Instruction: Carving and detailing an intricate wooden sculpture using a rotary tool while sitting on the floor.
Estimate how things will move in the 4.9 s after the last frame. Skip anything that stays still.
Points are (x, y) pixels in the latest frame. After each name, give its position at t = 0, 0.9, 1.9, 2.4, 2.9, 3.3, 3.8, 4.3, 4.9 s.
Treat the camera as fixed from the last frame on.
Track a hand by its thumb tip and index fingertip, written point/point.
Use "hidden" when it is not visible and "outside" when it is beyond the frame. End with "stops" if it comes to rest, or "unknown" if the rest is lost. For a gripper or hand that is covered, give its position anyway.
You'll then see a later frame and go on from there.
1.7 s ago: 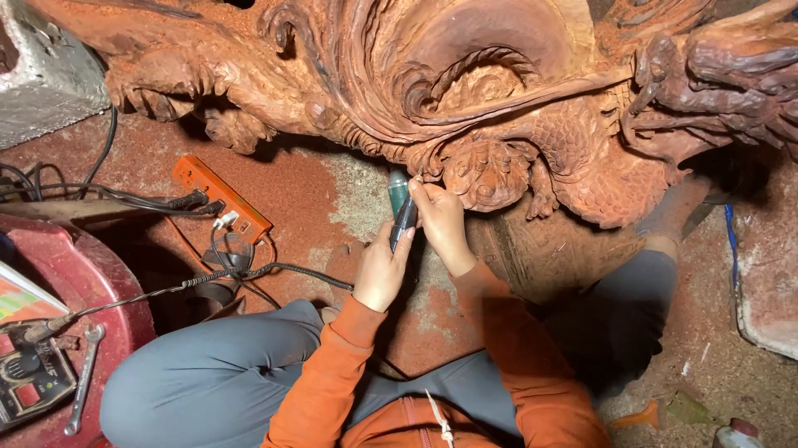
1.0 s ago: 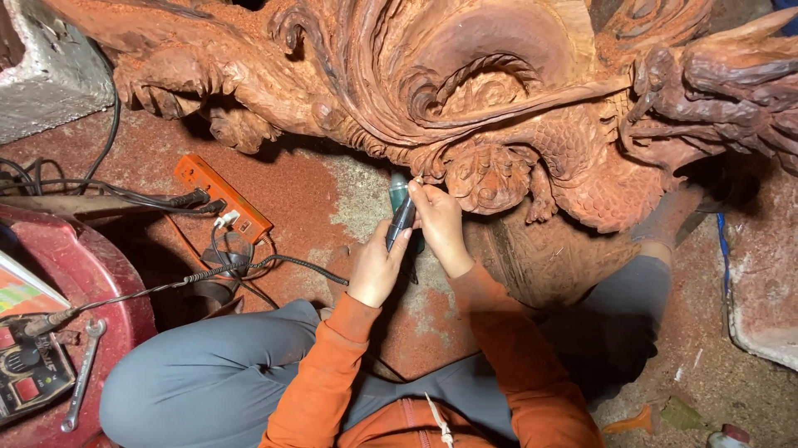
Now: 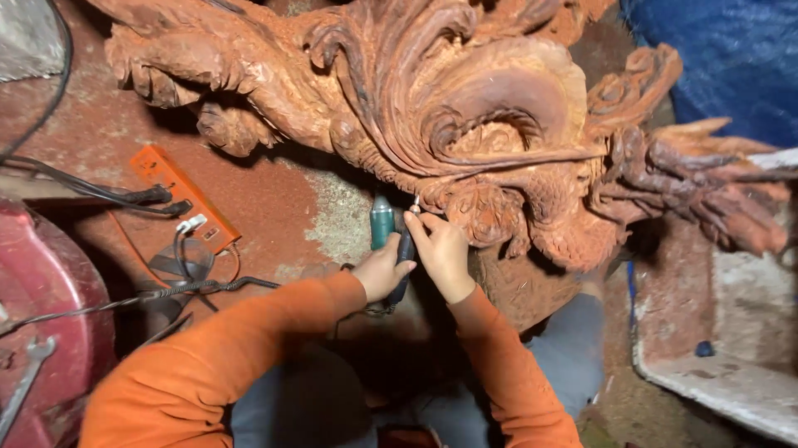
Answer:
black corded rotary carving handpiece: (405, 253) (414, 249) (408, 249) (402, 243) (401, 239) (405, 234) (404, 227) (397, 222) (400, 229)
left hand: (412, 265)/(399, 245) (427, 265)/(418, 244) (411, 261)/(410, 242) (400, 257)/(402, 238) (399, 253)/(405, 235) (400, 247)/(405, 230) (397, 241)/(401, 229) (386, 232)/(394, 222) (399, 240)/(402, 223)
right hand: (409, 216)/(414, 235) (405, 208)/(409, 224) (405, 212)/(421, 238) (407, 213)/(424, 237) (406, 208)/(415, 231) (418, 204)/(417, 223) (418, 201)/(415, 218) (419, 198)/(412, 216) (414, 206)/(409, 215)

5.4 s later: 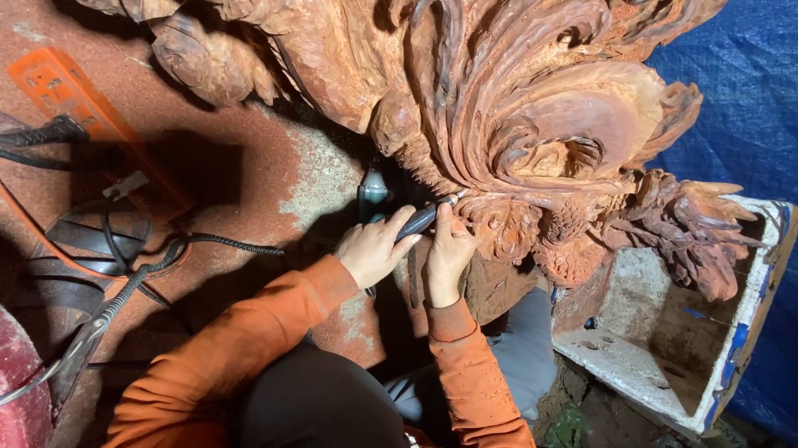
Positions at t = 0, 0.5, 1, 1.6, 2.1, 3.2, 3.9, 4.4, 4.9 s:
black corded rotary carving handpiece: (415, 224) (418, 222) (425, 225) (429, 242) (445, 272) (526, 276) (531, 278) stops
left hand: (413, 238)/(414, 210) (414, 239)/(411, 212) (421, 242)/(417, 218) (439, 269)/(426, 249) (437, 299)/(421, 270) (540, 277)/(521, 257) (542, 279)/(535, 265) stops
right hand: (447, 210)/(433, 218) (448, 204)/(432, 216) (461, 210)/(443, 218) (452, 226)/(441, 233) (471, 255)/(454, 266) (517, 249)/(538, 265) (522, 251)/(535, 262) stops

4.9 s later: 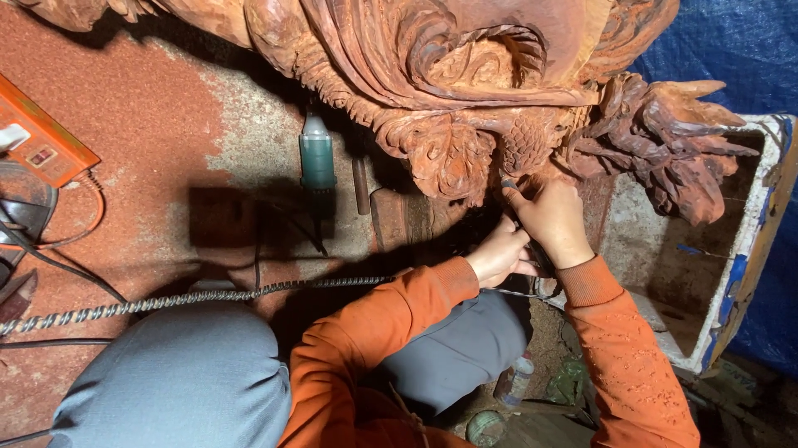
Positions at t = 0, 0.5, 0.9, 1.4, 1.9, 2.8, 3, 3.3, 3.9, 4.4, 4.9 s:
black corded rotary carving handpiece: (525, 227) (526, 230) (525, 235) (529, 233) (528, 234) (523, 239) (521, 242) stops
left hand: (535, 226)/(526, 214) (529, 227)/(514, 211) (533, 234)/(522, 223) (541, 232)/(529, 225) (541, 228)/(530, 224) (526, 234)/(509, 218) (525, 236)/(510, 223) (523, 239)/(502, 229) (523, 240)/(510, 231) (524, 235)/(512, 225) (520, 237)/(506, 230)

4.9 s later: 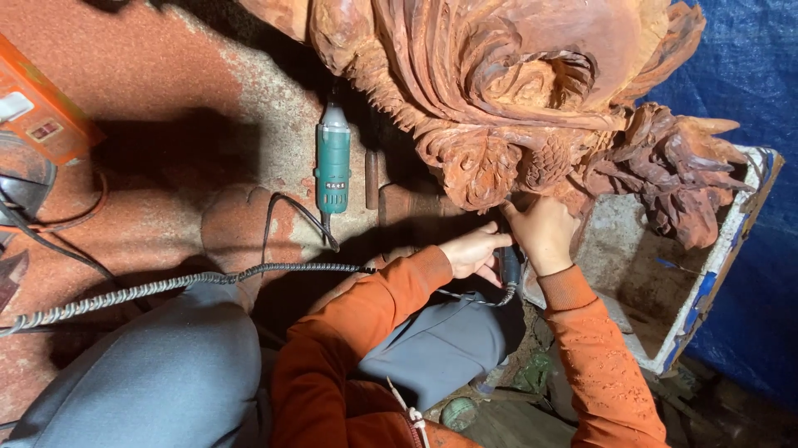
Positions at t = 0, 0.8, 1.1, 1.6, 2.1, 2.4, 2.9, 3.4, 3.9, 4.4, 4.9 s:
black corded rotary carving handpiece: (507, 245) (512, 234) (509, 235) (509, 232) (500, 234) (473, 255) (444, 218) (454, 208) (456, 209) (465, 210) (472, 211)
left hand: (513, 237)/(495, 227) (521, 233)/(498, 210) (517, 235)/(494, 216) (518, 230)/(493, 209) (506, 232)/(482, 210) (484, 259)/(460, 231) (437, 227)/(433, 218) (453, 220)/(448, 205) (451, 216)/(441, 204) (472, 225)/(460, 206) (481, 228)/(461, 208)
right hand: (503, 204)/(516, 212) (512, 195)/(521, 206) (503, 197)/(515, 207) (506, 192)/(516, 203) (499, 195)/(509, 204) (480, 221)/(493, 235) (468, 207)/(454, 203) (477, 191)/(461, 188) (488, 197)/(472, 192) (488, 196)/(474, 187) (495, 196)/(480, 187)

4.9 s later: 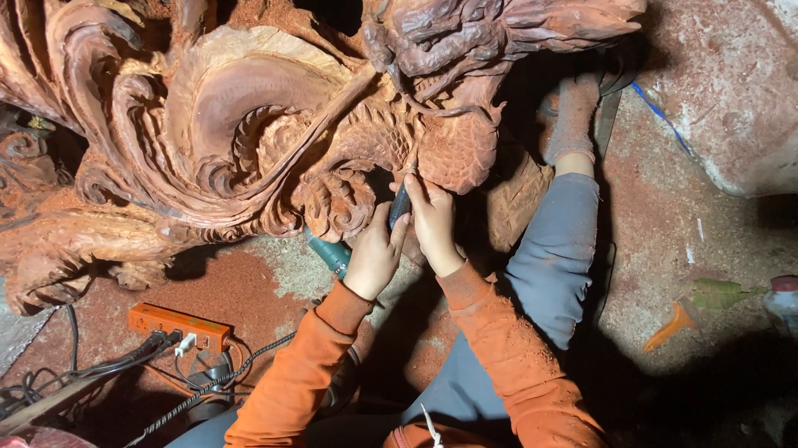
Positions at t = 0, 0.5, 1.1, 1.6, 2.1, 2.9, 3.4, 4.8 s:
black corded rotary carving handpiece: (399, 208) (405, 203) (404, 200) (402, 189) (407, 182) (403, 185) (413, 173) (412, 176)
left hand: (406, 217)/(400, 210) (406, 213)/(406, 214) (408, 207)/(408, 213) (402, 200)/(408, 202) (411, 188)/(419, 196) (402, 188)/(407, 202) (416, 174)/(417, 180) (416, 190)/(411, 190)
right hand: (407, 177)/(396, 181) (413, 174)/(397, 183) (412, 168)/(397, 179) (408, 169)/(390, 186) (404, 161)/(394, 184) (411, 161)/(390, 168) (414, 145)/(397, 162) (417, 149)/(402, 162)

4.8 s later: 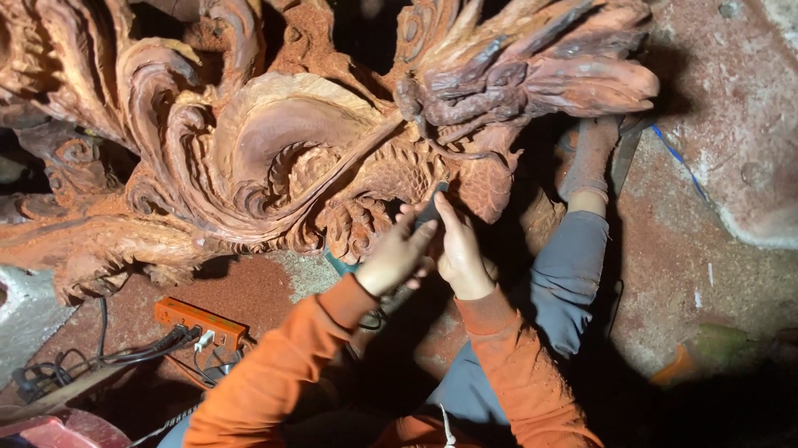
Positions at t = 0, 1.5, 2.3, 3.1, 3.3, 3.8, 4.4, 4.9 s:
black corded rotary carving handpiece: (426, 213) (415, 202) (429, 204) (440, 207) (436, 208) (424, 203) (403, 202) (441, 229)
left hand: (429, 226)/(425, 222) (419, 215)/(401, 193) (433, 223)/(415, 196) (439, 238)/(427, 199) (436, 236)/(425, 197) (423, 229)/(414, 193) (408, 224)/(401, 191) (461, 260)/(439, 218)
right hand: (433, 190)/(418, 200) (439, 179)/(424, 185) (453, 186)/(434, 189) (454, 189)/(431, 186) (449, 187)/(429, 185) (449, 187)/(433, 190) (431, 188)/(418, 196) (434, 205)/(433, 225)

